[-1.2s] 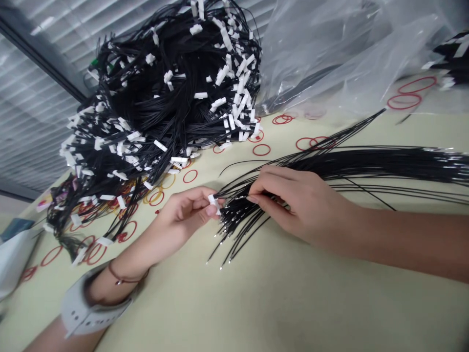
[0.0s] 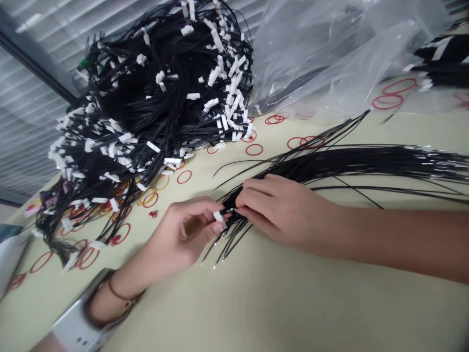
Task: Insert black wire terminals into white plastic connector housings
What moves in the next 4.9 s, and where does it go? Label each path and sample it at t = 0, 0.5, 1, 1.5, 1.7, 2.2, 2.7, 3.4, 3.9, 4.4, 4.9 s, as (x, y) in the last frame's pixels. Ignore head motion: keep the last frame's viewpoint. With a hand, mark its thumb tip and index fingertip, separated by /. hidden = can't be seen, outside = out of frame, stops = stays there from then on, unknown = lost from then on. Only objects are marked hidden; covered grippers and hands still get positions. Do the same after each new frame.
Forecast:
white plastic connector housing: (218, 217) (219, 210) (216, 206) (217, 207) (218, 209) (223, 213) (231, 219) (211, 200) (209, 198) (208, 197) (211, 204)
black wire with metal terminal: (234, 210) (235, 198) (237, 205) (235, 207) (235, 208) (235, 211) (239, 217) hidden hidden hidden hidden
left hand: (223, 222)/(229, 221) (223, 217)/(227, 216) (224, 212)/(222, 215) (224, 214)/(225, 211) (224, 215)/(226, 212) (229, 220)/(232, 220) (237, 225)/(232, 238) (219, 205)/(219, 202) (217, 203)/(218, 200) (215, 202)/(217, 200) (219, 211)/(221, 205)
right hand: (247, 206)/(245, 213) (248, 194)/(244, 204) (254, 206)/(233, 203) (250, 207)/(238, 188) (251, 209)/(237, 188) (251, 212)/(231, 193) (245, 218)/(229, 217) (255, 215)/(251, 225) (248, 194)/(255, 199) (249, 195)/(256, 202) (245, 200)/(252, 206)

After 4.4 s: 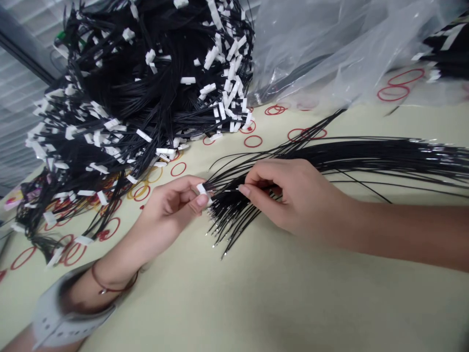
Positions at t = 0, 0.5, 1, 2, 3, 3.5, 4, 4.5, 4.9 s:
white plastic connector housing: (202, 191) (206, 198) (215, 207) (214, 202) (210, 193) (212, 198) (213, 201) stops
black wire with metal terminal: (237, 188) (234, 194) (231, 204) (230, 203) (231, 209) (233, 205) (234, 209) stops
left hand: (211, 196)/(213, 194) (214, 206)/(217, 199) (221, 214)/(226, 204) (222, 209)/(222, 214) (221, 201)/(221, 199) (222, 206)/(226, 204) (222, 208)/(221, 214) stops
right hand: (247, 188)/(254, 197) (243, 194)/(250, 201) (242, 201)/(248, 206) (238, 203)/(246, 205) (245, 199)/(238, 205) (253, 204)/(252, 213) (251, 206)/(273, 229) (248, 208)/(267, 227) (250, 208)/(264, 228)

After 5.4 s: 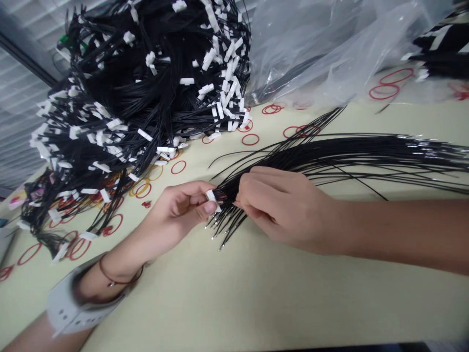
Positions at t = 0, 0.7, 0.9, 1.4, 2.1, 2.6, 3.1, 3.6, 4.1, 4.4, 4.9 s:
white plastic connector housing: (211, 197) (211, 197) (211, 197) (212, 198) (215, 203) (204, 196) (193, 190) (201, 197) stops
right hand: (247, 201)/(259, 221) (246, 200)/(257, 217) (247, 200)/(256, 218) (246, 204)/(255, 220) (242, 211)/(253, 225) (246, 214)/(238, 218) (249, 196)/(243, 205) (240, 194)/(240, 199) (240, 194)/(244, 200) stops

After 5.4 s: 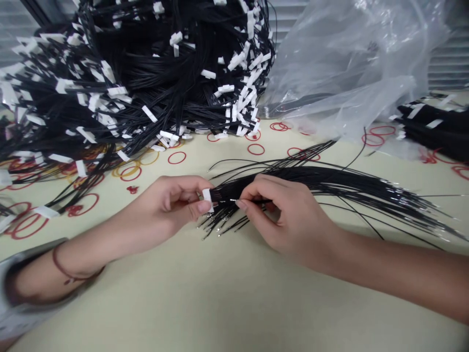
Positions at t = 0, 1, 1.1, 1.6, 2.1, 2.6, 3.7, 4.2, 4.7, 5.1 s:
white plastic connector housing: (207, 197) (207, 195) (207, 196) (207, 196) (207, 197) (212, 209) (211, 203) (220, 206) (216, 207) (218, 213)
black wire with metal terminal: (234, 200) (231, 215) (231, 215) (234, 207) (234, 208) (232, 212) (234, 212) (235, 208) (233, 217) (232, 225)
left hand: (215, 204)/(214, 207) (213, 203)/(213, 205) (212, 205)/(213, 206) (213, 204)/(213, 205) (214, 205)/(216, 207) (217, 213)/(219, 218) (217, 211)/(221, 216) (226, 215)/(228, 221) (222, 214)/(225, 219) (225, 220)/(228, 223)
right hand: (247, 203)/(246, 210) (245, 217)/(244, 223) (246, 219)/(244, 224) (247, 210)/(246, 217) (246, 211)/(246, 219) (243, 213)/(244, 219) (245, 209)/(240, 215) (248, 207)/(241, 213) (247, 209)/(242, 220) (249, 216)/(238, 228)

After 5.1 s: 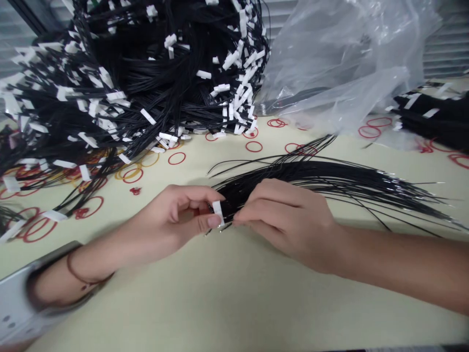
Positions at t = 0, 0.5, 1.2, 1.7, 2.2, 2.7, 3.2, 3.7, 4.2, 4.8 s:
white plastic connector housing: (218, 209) (224, 202) (216, 196) (211, 193) (203, 188) (205, 185) (207, 191) (210, 195) (203, 182) (202, 181)
left hand: (225, 216)/(228, 219) (212, 217)/(234, 184) (206, 214)/(232, 206) (210, 204)/(226, 186) (207, 189)/(211, 185) (210, 191)/(214, 194) (213, 196)/(218, 201) (215, 201)/(220, 203) (213, 186)/(216, 192) (211, 184)/(213, 189)
right hand: (247, 211)/(237, 222) (245, 202)/(239, 212) (251, 221)/(251, 223) (254, 204)/(245, 206) (255, 192)/(250, 202) (245, 190)/(245, 194) (245, 190)/(246, 197) (242, 194)/(242, 202) (251, 200)/(243, 208) (255, 197)/(249, 208)

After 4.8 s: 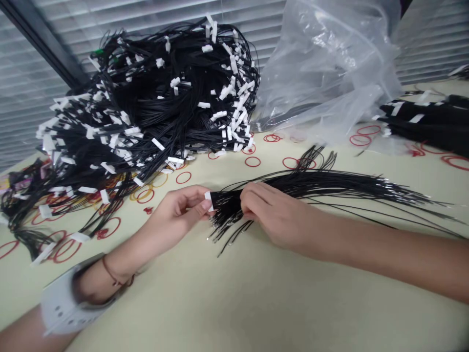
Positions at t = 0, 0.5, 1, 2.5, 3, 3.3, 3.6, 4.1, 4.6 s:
white plastic connector housing: (208, 198) (216, 204) (216, 206) (218, 210) (219, 213) (219, 213) stops
black wire with metal terminal: hidden (237, 206) (237, 206) (236, 210) (234, 213) (234, 215) (234, 216) stops
left hand: (216, 201)/(219, 206) (222, 211)/(225, 209) (222, 211)/(227, 208) (225, 215)/(228, 216) (226, 218)/(226, 219) (225, 218)/(227, 219) (224, 221)/(229, 217) (226, 221)/(230, 221) (225, 222)/(230, 223)
right hand: (256, 210)/(252, 221) (245, 202)/(244, 210) (246, 205)/(245, 209) (245, 208)/(244, 214) (243, 211)/(243, 216) (243, 213)/(244, 218) (243, 213)/(243, 219) (242, 214)/(243, 220) (240, 218)/(241, 222)

